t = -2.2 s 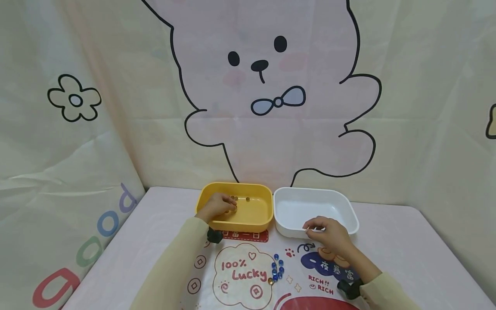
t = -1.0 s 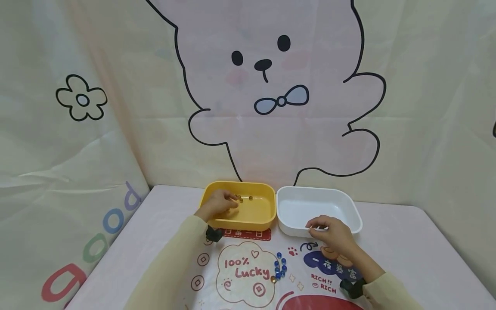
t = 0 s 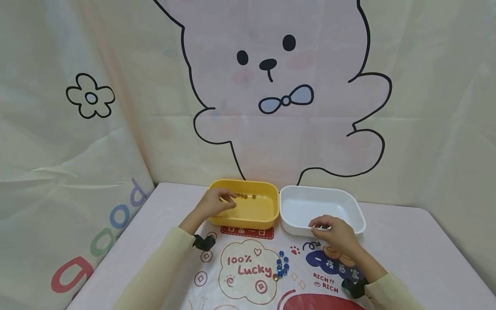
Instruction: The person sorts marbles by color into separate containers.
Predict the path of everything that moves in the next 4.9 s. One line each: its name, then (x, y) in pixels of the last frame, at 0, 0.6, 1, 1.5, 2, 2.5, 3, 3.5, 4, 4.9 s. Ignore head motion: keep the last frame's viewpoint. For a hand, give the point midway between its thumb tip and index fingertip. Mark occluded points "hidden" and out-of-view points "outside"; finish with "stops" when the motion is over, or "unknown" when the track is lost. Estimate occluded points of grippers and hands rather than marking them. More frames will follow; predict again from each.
amber glass marble: (275, 277) (275, 277) (275, 277) (275, 277) (275, 277) (275, 277) (276, 276) (276, 276) (277, 277) (273, 261)
left hand: (239, 202) (245, 215) (252, 231) (265, 252) (276, 272) (281, 280) (281, 281) (280, 282) (280, 283) (276, 263)

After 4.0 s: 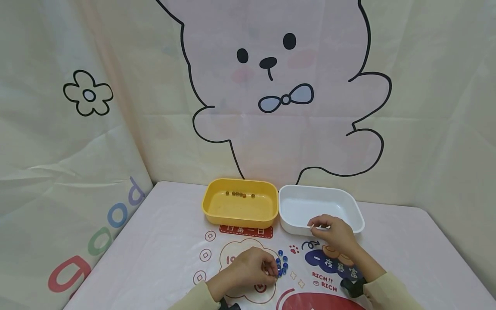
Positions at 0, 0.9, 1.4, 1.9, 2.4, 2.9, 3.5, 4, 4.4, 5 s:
amber glass marble: (276, 276) (272, 260) (268, 239) (257, 218) (249, 206) (246, 203) (243, 204) (240, 204) stops
left hand: (279, 282) (275, 262) (271, 241) (261, 220) (252, 207) (250, 204) (247, 203) (244, 204) stops

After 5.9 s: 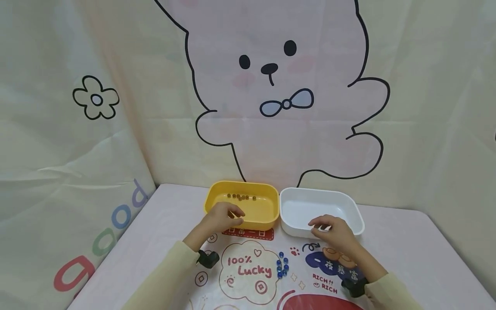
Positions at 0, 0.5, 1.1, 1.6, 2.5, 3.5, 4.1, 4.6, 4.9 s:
blue glass marble: (281, 254) (281, 254) (281, 254) (281, 254) (281, 254) (280, 251) (290, 237) (295, 220) (302, 209)
right hand: (315, 230) (312, 234) (293, 249) (285, 256) (283, 257) (283, 254) (293, 240) (299, 222) (305, 211)

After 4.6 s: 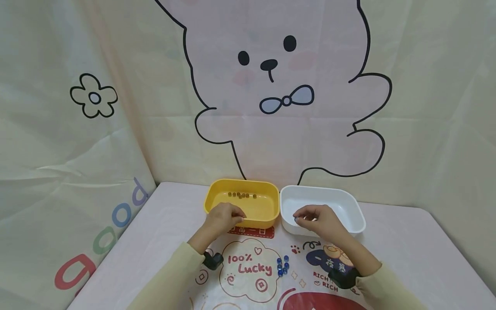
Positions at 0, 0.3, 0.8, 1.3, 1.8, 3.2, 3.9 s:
blue glass marble: (295, 219) (302, 207) (307, 203) (306, 203) (305, 206) (305, 211) hidden
right hand: (300, 221) (306, 209) (311, 204) (309, 203) (308, 207) stops

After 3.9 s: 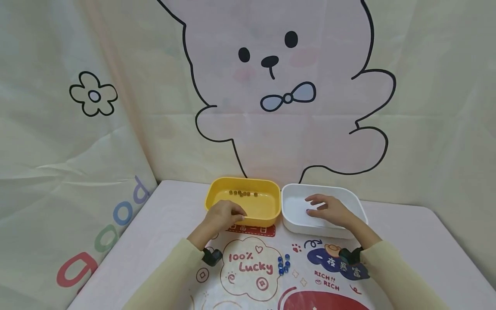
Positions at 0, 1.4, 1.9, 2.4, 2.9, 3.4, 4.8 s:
right hand: (310, 208) (296, 242) (291, 250) (290, 252) (287, 255) stops

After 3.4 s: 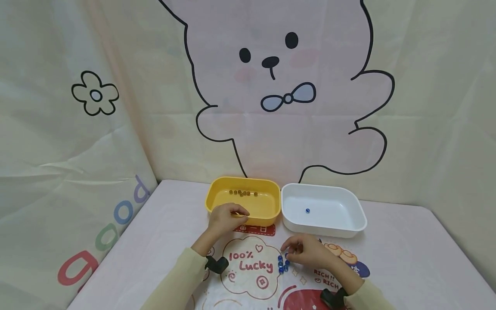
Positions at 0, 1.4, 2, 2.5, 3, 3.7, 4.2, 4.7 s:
blue glass marble: (287, 255) (287, 253) (289, 244) (295, 235) (300, 220) (311, 206) stops
right hand: (287, 256) (289, 256) (291, 248) (297, 238) (303, 224) (316, 207) stops

